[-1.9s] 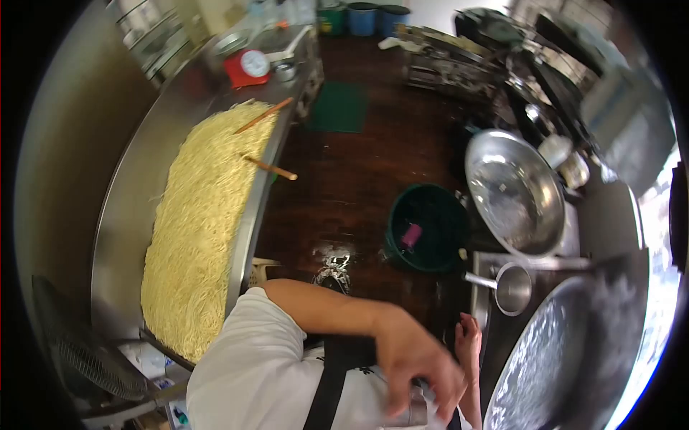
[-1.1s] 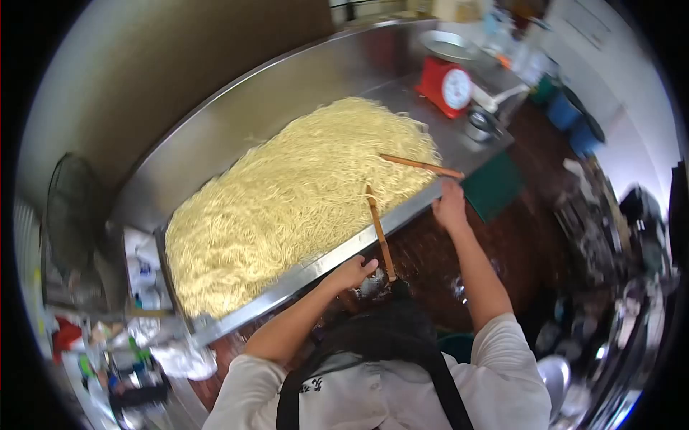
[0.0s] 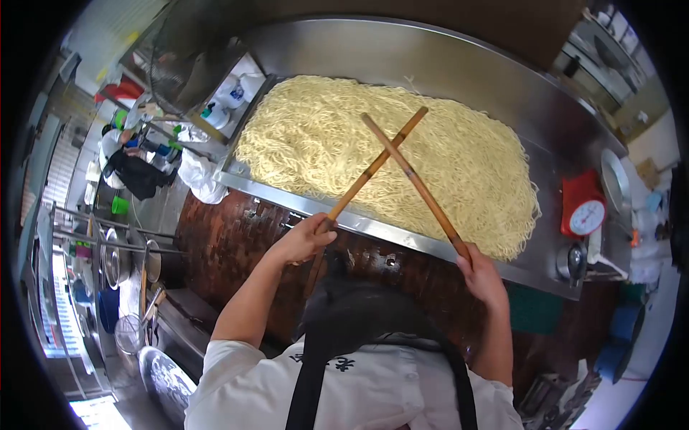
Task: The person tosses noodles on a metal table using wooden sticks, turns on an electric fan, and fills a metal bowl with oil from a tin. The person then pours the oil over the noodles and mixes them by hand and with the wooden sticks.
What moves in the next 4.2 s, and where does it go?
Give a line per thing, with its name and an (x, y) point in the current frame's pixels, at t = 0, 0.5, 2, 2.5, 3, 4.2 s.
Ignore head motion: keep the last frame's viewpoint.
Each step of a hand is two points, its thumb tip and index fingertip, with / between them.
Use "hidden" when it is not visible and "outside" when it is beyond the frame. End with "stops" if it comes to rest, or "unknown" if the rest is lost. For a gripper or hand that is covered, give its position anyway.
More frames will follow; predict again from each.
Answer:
long wooden stick: (371, 170) (284, 139) (209, 142) stops
long wooden stick: (416, 181) (286, 119) (200, 140) stops
left hand: (335, 235)/(333, 227) (283, 183)/(284, 176) (141, 111)/(141, 111) (163, 50)/(160, 45) (161, 50)/(159, 45) (135, 73)/(134, 71)
right hand: (459, 259)/(464, 246) (280, 173)/(282, 175) (259, 188)/(266, 181) (243, 195)/(253, 187) (242, 191)/(253, 183) (235, 199)/(244, 192)

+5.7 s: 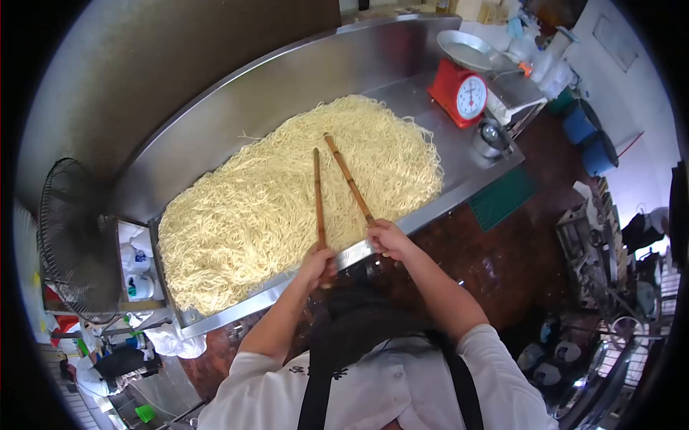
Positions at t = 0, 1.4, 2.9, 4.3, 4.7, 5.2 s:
long wooden stick: (320, 215) (348, 169) (355, 180) (349, 188) (368, 209) (404, 183)
long wooden stick: (351, 185) (459, 95) (397, 158) (456, 123) (408, 173) (449, 124)
left hand: (336, 251)/(333, 248) (348, 236)/(327, 225) (367, 210)/(351, 201) (347, 220)/(335, 199) (362, 249)/(350, 231) (405, 216)/(392, 195)
right hand: (368, 230)/(367, 228) (498, 129)/(491, 124) (413, 180)/(413, 177) (475, 155)/(470, 147) (426, 197)/(425, 194) (474, 167)/(472, 160)

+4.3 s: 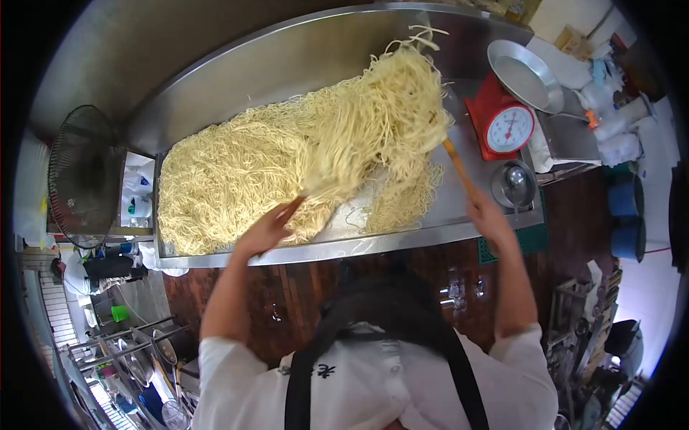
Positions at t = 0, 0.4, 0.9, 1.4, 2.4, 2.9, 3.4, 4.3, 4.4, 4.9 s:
long wooden stick: (291, 209) (315, 229) (361, 218) (300, 208) (280, 174) (195, 218) (208, 202) (197, 208) (206, 223) (178, 235)
long wooden stick: (458, 167) (386, 198) (449, 166) (429, 147) (332, 134) (309, 176) (234, 183) (233, 184) (260, 215) (299, 213)
pile of yellow noodles: (307, 161) (298, 166) (284, 169) (267, 176) (273, 163) (251, 175) (247, 179) (245, 179) (255, 175) (234, 182)
left hand: (291, 233)/(291, 205) (305, 259)/(303, 237) (352, 249)/(354, 218) (297, 238)/(299, 213) (284, 195)/(275, 170) (189, 255)/(188, 235) (213, 224)/(215, 207) (200, 232)/(200, 213) (212, 246)/(211, 227) (168, 274)/(171, 257)
right hand: (470, 209)/(471, 196) (396, 230)/(399, 225) (460, 224)/(464, 214) (479, 251)/(486, 217) (338, 157)/(344, 151) (324, 201)/(326, 190) (235, 205)/(242, 199) (233, 207)/(242, 201) (258, 236)/(266, 230) (316, 256)/(326, 242)

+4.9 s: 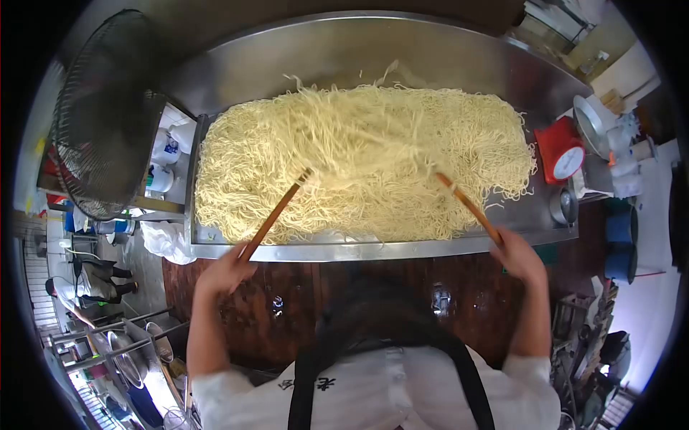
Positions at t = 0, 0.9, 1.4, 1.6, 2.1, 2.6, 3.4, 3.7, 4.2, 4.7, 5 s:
long wooden stick: (274, 215) (317, 203) (378, 194) (387, 220) (385, 240) (255, 205) (252, 177) (271, 185) (177, 211) (222, 210) (204, 194)
long wooden stick: (469, 206) (446, 179) (458, 186) (460, 214) (499, 240) (557, 217) (286, 152) (300, 175) (347, 166) (277, 181) (268, 148)
pile of yellow noodles: (361, 161) (379, 150) (388, 151) (390, 148) (401, 155) (369, 157) (305, 152) (316, 154) (284, 148) (282, 157) (268, 146)
left hand: (254, 270)/(255, 246) (317, 244)/(307, 213) (381, 224)/(377, 198) (389, 242)/(389, 219) (380, 270)/(387, 234) (202, 267)/(212, 226) (250, 205)/(250, 187) (274, 204)/(273, 180) (162, 267)/(163, 246) (225, 225)/(223, 209) (206, 207)/(203, 187)
right hand: (493, 248)/(496, 236) (463, 228)/(467, 213) (457, 214)/(459, 209) (457, 240)/(461, 238) (508, 285)/(513, 276) (592, 291)/(595, 268) (288, 168)/(295, 161) (296, 190)/(304, 186) (404, 221)/(408, 205) (281, 204)/(285, 197) (271, 178)/(275, 168)

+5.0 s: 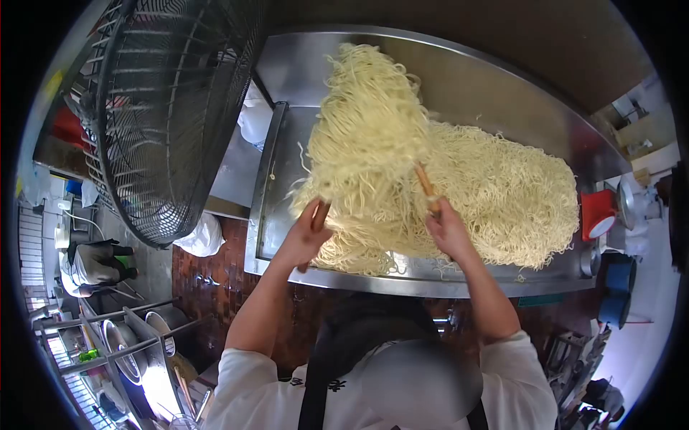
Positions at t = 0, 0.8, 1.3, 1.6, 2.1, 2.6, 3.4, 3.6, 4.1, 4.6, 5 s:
long wooden stick: (321, 215) (331, 240) (291, 225) (322, 227) (348, 216) (285, 289) (334, 217) (313, 224) (378, 243) (359, 249) (291, 282)
long wooden stick: (426, 185) (421, 185) (446, 181) (423, 211) (403, 220) (479, 275) (421, 228) (478, 246) (452, 244) (458, 256) (523, 269)
pile of yellow noodles: (425, 183) (438, 191) (433, 190) (430, 191) (442, 199) (438, 199) (449, 202) (448, 186) (450, 189) (457, 188) (440, 198)
left hand: (325, 234)/(316, 204) (338, 263)/(334, 233) (295, 262)/(288, 239) (313, 263)/(312, 245) (359, 237)/(350, 218) (257, 343)/(257, 328) (343, 272)/(330, 240) (306, 285)/(296, 259) (376, 288)/(372, 262) (366, 303)/(363, 275) (254, 338)/(256, 308)
right hand: (426, 220)/(430, 209) (430, 236)/(432, 232) (467, 238)/(469, 230) (433, 246)/(435, 237) (398, 241)/(403, 238) (512, 324)/(512, 315) (413, 261)/(423, 249) (484, 279)/(489, 267) (453, 277)/(460, 271) (459, 298)/(467, 284) (566, 318)/(566, 297)

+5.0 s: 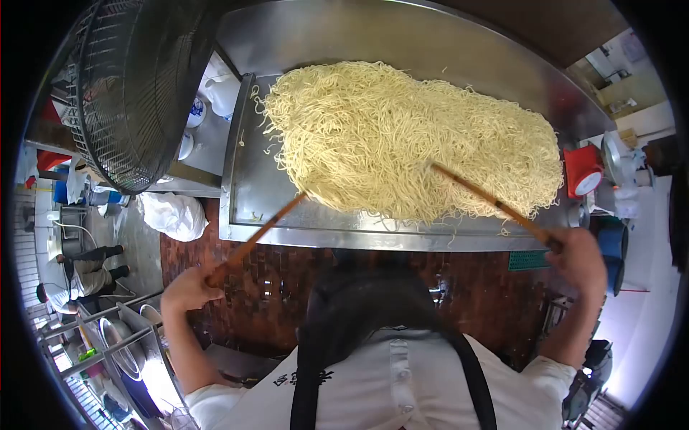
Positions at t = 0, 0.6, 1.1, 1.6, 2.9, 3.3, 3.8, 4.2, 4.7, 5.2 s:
long wooden stick: (256, 236) (289, 190) (238, 163) stops
long wooden stick: (495, 202) (361, 144) (277, 145) (248, 172) (244, 166) stops
pile of yellow noodles: (409, 145) (409, 145) (409, 145) (409, 145) (390, 129) (382, 131) (381, 127) (380, 119) (385, 129) (381, 113)
left hand: (221, 294)/(222, 264) (281, 263)/(277, 249) (261, 239)/(247, 222) (243, 228)/(228, 216) (321, 136)/(314, 131) (312, 137)/(305, 132) (274, 120)/(262, 113) (304, 100)/(301, 87) (317, 146)/(307, 131) (285, 122)/(274, 102)
right hand: (553, 258)/(550, 234) (393, 198)/(397, 192) (328, 210)/(327, 194) (390, 240)/(389, 224) (381, 185)/(381, 168) (338, 133)/(335, 115) (374, 133)/(367, 119) (352, 133)/(353, 111) (346, 148)/(346, 125) (360, 89)/(355, 66)

